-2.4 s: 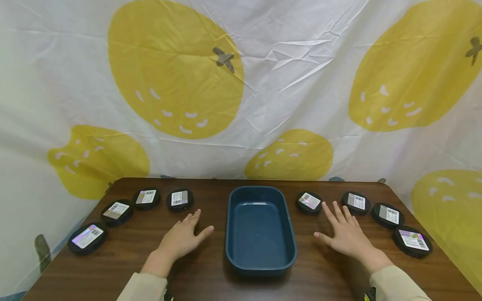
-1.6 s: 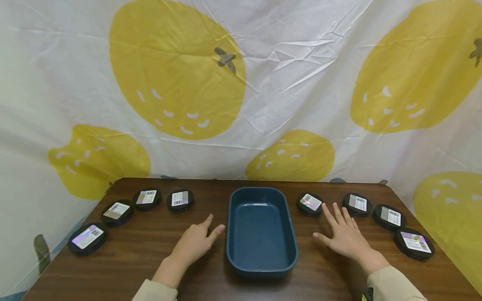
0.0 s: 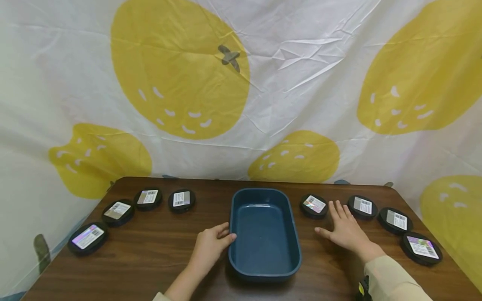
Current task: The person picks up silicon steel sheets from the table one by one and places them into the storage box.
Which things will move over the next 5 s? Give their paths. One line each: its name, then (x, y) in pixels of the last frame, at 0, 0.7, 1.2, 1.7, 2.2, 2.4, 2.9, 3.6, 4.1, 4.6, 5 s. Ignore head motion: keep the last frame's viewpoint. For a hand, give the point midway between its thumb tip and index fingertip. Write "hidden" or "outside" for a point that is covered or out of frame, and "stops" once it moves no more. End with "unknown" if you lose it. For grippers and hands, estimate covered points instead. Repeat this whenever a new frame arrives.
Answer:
right hand: (314, 210) (312, 209) (310, 208) (309, 206) (306, 202) (307, 202) (307, 202) (307, 202) (308, 204) stops

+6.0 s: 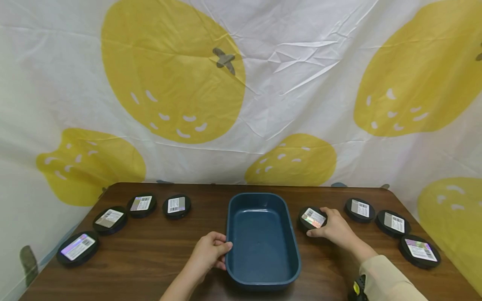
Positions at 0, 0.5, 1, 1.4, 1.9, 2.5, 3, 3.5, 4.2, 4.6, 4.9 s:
round black silicon steel sheet with label: (313, 219) (317, 221) (319, 221) (319, 221) (318, 220) (313, 218) (312, 217) (311, 216) (299, 218) (290, 224) (284, 227)
right hand: (305, 215) (310, 217) (311, 217) (310, 217) (310, 216) (306, 213) (305, 212) (302, 211) (292, 215) (284, 219) (279, 222)

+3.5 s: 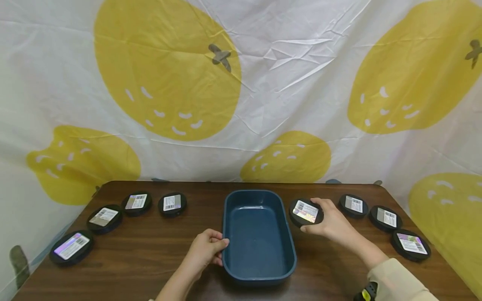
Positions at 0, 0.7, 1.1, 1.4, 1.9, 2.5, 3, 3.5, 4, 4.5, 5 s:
round black silicon steel sheet with label: (306, 212) (294, 215) (285, 220) (280, 223) (272, 232) (263, 240) (260, 245) (258, 250) (254, 256) stops
right hand: (298, 208) (288, 211) (280, 216) (275, 219) (268, 227) (260, 234) (257, 239) (256, 244) (254, 249) stops

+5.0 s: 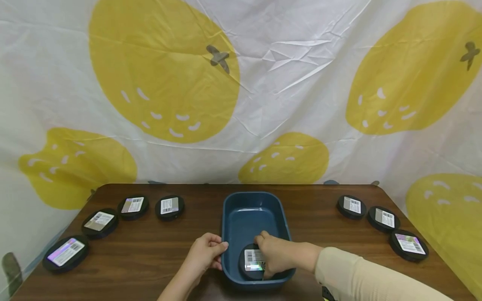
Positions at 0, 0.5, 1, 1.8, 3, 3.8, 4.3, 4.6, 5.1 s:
right hand: (254, 253) (254, 254) (254, 253) (253, 250) (254, 231) unknown

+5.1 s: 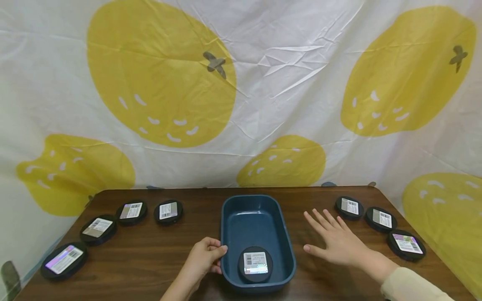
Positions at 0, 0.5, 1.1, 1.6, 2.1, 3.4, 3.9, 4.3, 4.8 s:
right hand: (296, 223) (304, 225) (313, 228) (322, 232) (332, 235) (363, 246) (375, 245) (382, 242) (385, 236)

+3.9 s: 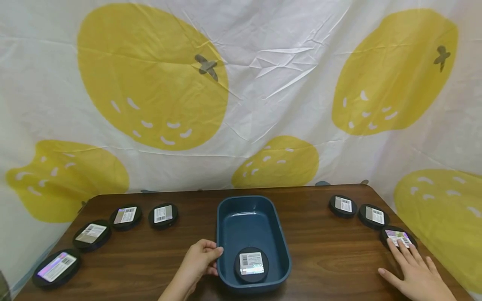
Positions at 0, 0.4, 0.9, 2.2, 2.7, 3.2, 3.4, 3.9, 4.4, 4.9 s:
right hand: (369, 242) (375, 239) (378, 233) (383, 230) (384, 230) (381, 230) (381, 232) (382, 232) stops

